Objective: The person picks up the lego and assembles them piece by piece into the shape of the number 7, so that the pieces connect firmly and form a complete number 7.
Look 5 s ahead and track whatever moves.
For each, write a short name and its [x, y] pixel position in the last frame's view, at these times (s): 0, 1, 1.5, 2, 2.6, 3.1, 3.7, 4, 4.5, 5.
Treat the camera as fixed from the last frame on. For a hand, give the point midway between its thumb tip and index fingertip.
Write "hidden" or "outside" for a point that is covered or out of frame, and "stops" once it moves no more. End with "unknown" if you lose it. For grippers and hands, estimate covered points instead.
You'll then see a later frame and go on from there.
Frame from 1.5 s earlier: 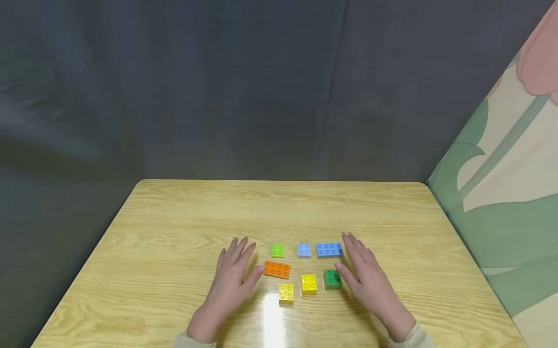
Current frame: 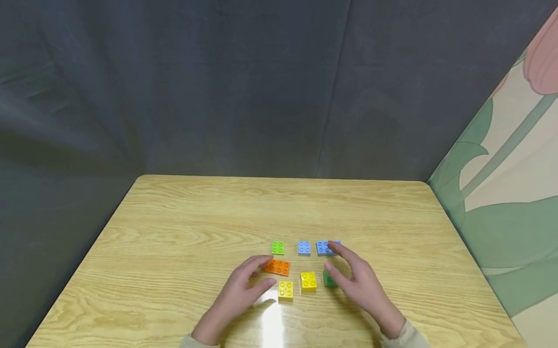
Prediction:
left hand: [281, 269] [291, 287] [292, 289] stops
right hand: [333, 254] [321, 265] [318, 270] [316, 276] [315, 280] [315, 284] [315, 281] [316, 280] [314, 277] [311, 277]

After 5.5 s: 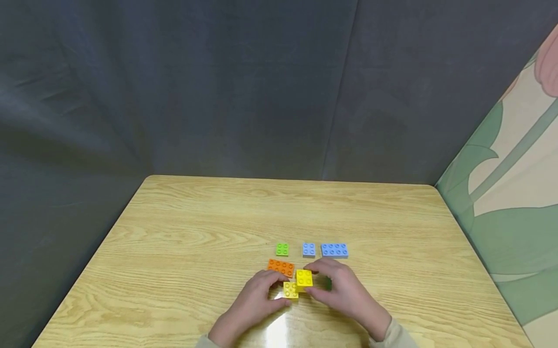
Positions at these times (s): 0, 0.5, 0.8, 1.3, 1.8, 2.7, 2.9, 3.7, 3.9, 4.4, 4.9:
yellow square lego brick: [304, 279] [300, 280] [299, 281] [296, 282] [295, 283] stops
right hand: [310, 281] [306, 282] [304, 283] [302, 284] [300, 284] stops

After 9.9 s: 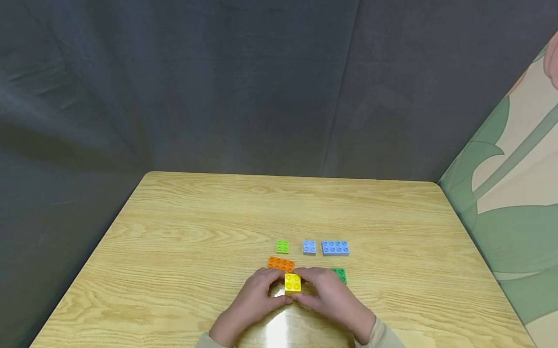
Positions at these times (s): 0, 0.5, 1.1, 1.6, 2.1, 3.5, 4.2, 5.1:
right hand: [295, 287] [295, 287] [296, 287] [296, 288] [296, 288] [296, 286] [315, 281] [338, 276]

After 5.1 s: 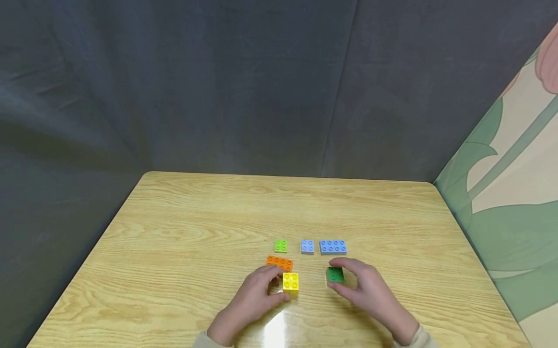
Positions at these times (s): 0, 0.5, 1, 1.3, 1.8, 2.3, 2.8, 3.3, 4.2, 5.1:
dark green square lego brick: [335, 276] [335, 276] [335, 276] [336, 277] [336, 276] [336, 276] [334, 275] [331, 275] [325, 274] [320, 273]

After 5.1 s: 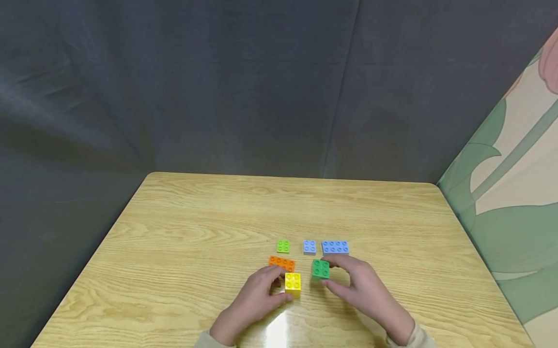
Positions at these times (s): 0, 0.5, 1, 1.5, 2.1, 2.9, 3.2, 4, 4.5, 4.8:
dark green square lego brick: [321, 271] [318, 271] [315, 271] [313, 272] [309, 273] [303, 275] [301, 275] [299, 276] stops
right hand: [328, 270] [325, 271] [322, 272] [320, 273] [315, 274] [309, 276] [307, 277] unknown

